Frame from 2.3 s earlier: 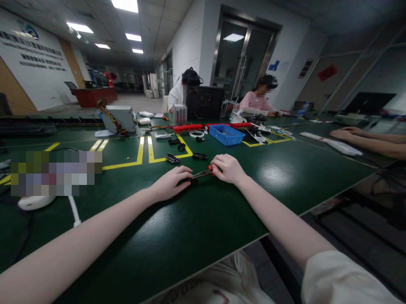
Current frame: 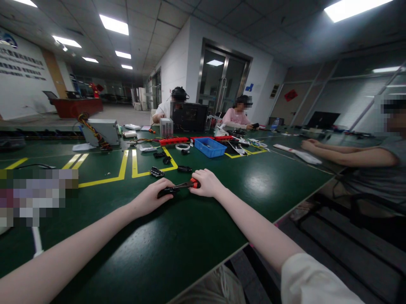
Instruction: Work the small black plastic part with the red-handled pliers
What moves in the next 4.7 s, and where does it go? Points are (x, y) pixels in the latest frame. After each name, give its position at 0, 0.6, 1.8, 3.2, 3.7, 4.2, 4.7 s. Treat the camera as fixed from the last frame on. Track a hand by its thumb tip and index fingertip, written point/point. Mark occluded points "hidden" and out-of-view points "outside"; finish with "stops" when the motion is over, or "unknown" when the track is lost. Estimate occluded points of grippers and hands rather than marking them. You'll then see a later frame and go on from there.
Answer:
left hand: (172, 195)/(176, 189) (173, 193)/(176, 190) (172, 195)/(176, 189) (172, 194)/(178, 183) stops

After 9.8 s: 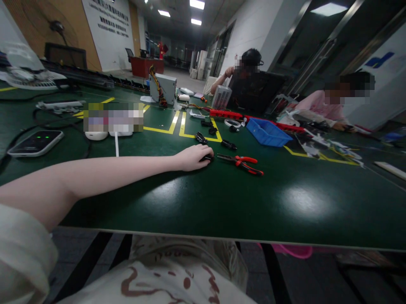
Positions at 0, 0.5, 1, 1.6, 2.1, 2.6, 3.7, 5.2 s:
red-handled needle-nose pliers: (239, 161) (239, 161) (239, 161) (239, 155) (244, 156) (248, 155) (241, 161) (242, 162)
left hand: (210, 161)/(213, 158) (210, 161)/(213, 157) (212, 159)/(214, 157) (212, 156)/(214, 158) (212, 156)/(214, 158) (213, 157)/(213, 159) (213, 165)/(217, 160) (214, 162)/(224, 155)

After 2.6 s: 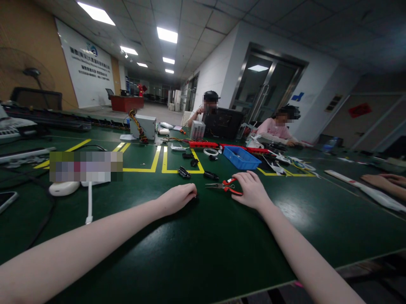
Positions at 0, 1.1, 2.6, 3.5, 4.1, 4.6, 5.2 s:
red-handled needle-nose pliers: (226, 186) (222, 193) stops
left hand: (195, 195)/(195, 196) (196, 203)/(199, 196) (196, 200)/(205, 192) (197, 200)/(205, 192) (197, 200)/(204, 193) stops
right hand: (233, 193)/(231, 178) (227, 199)/(227, 186) (228, 201)/(227, 189) (227, 201)/(226, 188) (226, 200)/(226, 187) (225, 202)/(226, 189) (225, 203)/(226, 191)

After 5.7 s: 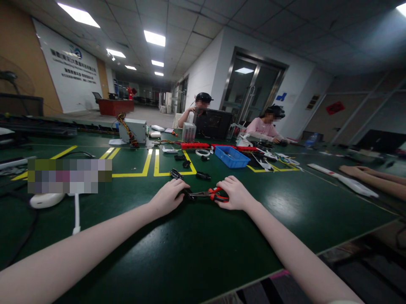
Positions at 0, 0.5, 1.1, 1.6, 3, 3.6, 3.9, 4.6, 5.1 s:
left hand: (182, 194)/(191, 189) (188, 199)/(193, 199) (190, 207)/(191, 199) (190, 208)/(194, 194) (190, 200)/(191, 198) (190, 199)/(186, 200) (189, 197)/(192, 195) (190, 203)/(197, 191) (190, 204)/(195, 188)

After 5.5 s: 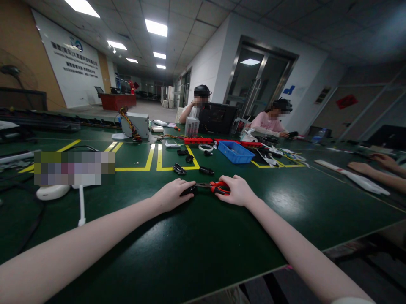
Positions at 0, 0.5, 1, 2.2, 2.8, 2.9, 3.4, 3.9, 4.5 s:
left hand: (193, 194)/(197, 181) (192, 194)/(197, 181) (191, 189)/(195, 177) (190, 191)/(196, 182) (188, 189)/(197, 182) (187, 189)/(196, 182) (185, 187)/(195, 184) (188, 194)/(194, 190) (193, 194)/(193, 194)

